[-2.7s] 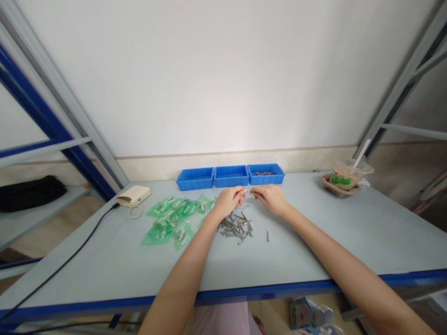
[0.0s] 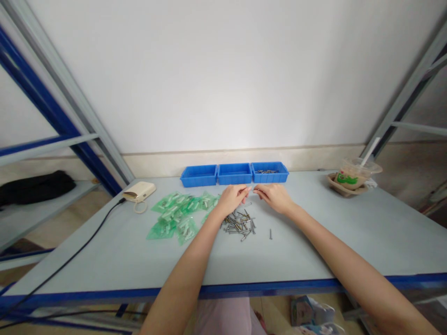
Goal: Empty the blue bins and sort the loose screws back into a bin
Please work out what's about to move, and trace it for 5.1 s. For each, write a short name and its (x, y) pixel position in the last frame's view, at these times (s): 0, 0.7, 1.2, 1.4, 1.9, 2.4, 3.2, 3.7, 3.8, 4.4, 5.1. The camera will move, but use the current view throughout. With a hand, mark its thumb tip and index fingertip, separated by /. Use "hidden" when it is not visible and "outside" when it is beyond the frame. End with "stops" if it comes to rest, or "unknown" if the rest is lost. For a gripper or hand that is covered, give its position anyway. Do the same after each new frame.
metal screw: (254, 190) (253, 209) (259, 204) (260, 202) (254, 194) (254, 191) (255, 191) (255, 190) (254, 190) (255, 190) (249, 204)
right hand: (255, 191)/(256, 193) (253, 215)/(253, 208) (262, 204)/(257, 205) (260, 203)/(260, 203) (254, 195)/(254, 195) (254, 194)/(255, 192) (255, 191)/(259, 197) (256, 189)/(258, 195) (255, 191)/(255, 191) (255, 189)/(256, 195) (248, 203)/(255, 204)

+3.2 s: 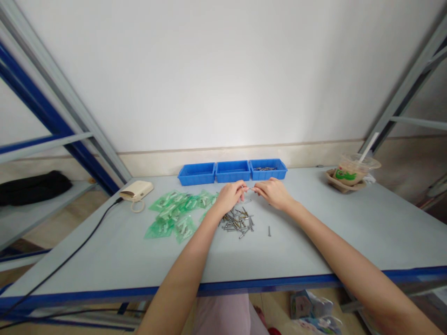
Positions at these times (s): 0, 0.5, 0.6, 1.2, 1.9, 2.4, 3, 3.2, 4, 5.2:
metal screw: (254, 189) (253, 188) (252, 188) (253, 187) (247, 202) (250, 194) (251, 187) stops
right hand: (253, 189)/(257, 194) (254, 186)/(256, 192) (253, 188)/(253, 189) (253, 187)/(255, 193) (246, 200)/(253, 202) (252, 197)/(251, 198) (252, 187)/(251, 188) stops

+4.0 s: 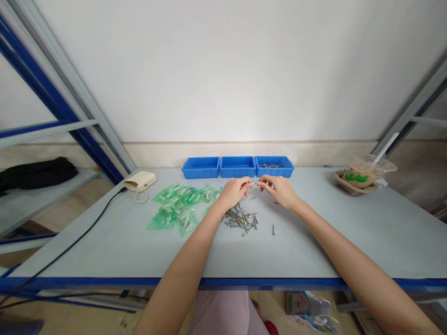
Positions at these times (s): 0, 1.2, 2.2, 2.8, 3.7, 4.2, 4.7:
small white plastic piece: (253, 183) (254, 183) (254, 182) (253, 184) (253, 184) (253, 184) (244, 176)
metal screw: (257, 183) (258, 183) (258, 182) (257, 184) (257, 184) (257, 184) (267, 166)
left hand: (252, 184)/(253, 190) (254, 184)/(253, 188) (253, 184)/(253, 190) (253, 185)/(253, 191) (252, 185)/(253, 188) (253, 183)/(252, 191) (244, 176)/(244, 182)
right hand: (257, 183)/(259, 188) (258, 184)/(258, 186) (258, 183)/(260, 186) (257, 184)/(259, 186) (258, 184)/(259, 185) (257, 186)/(258, 188) (271, 164)/(271, 163)

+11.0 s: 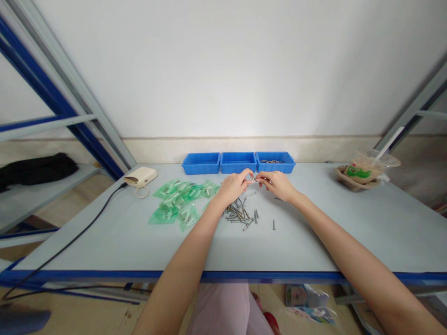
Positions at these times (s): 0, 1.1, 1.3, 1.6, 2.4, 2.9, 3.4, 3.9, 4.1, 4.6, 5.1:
small white plastic piece: (253, 180) (252, 178) (253, 180) (252, 180) (252, 178) (251, 178) (250, 178) (243, 172) (242, 173) (247, 179) (250, 179)
metal screw: (256, 180) (256, 181) (257, 180) (256, 180) (256, 178) (256, 178) (254, 178) (267, 160) hidden hidden hidden
metal screw: hidden hidden hidden hidden hidden hidden hidden hidden hidden (252, 189) (255, 180)
left hand: (252, 182)/(253, 179) (252, 179)/(250, 186) (254, 180)/(253, 179) (249, 180)/(251, 185) (249, 181)/(251, 184) (251, 177)/(249, 187) (250, 179)/(251, 183) (244, 172)/(242, 184) (243, 171)/(240, 184) (248, 178)/(246, 183) (249, 179)/(248, 187)
right hand: (258, 179)/(257, 183) (255, 183)/(255, 181) (257, 181)/(258, 185) (256, 181)/(255, 183) (258, 179)/(255, 181) (258, 180)/(256, 180) (256, 180)/(255, 180) (270, 161)/(270, 163) (262, 170)/(259, 165) (253, 188)/(252, 189) (255, 182)/(254, 181)

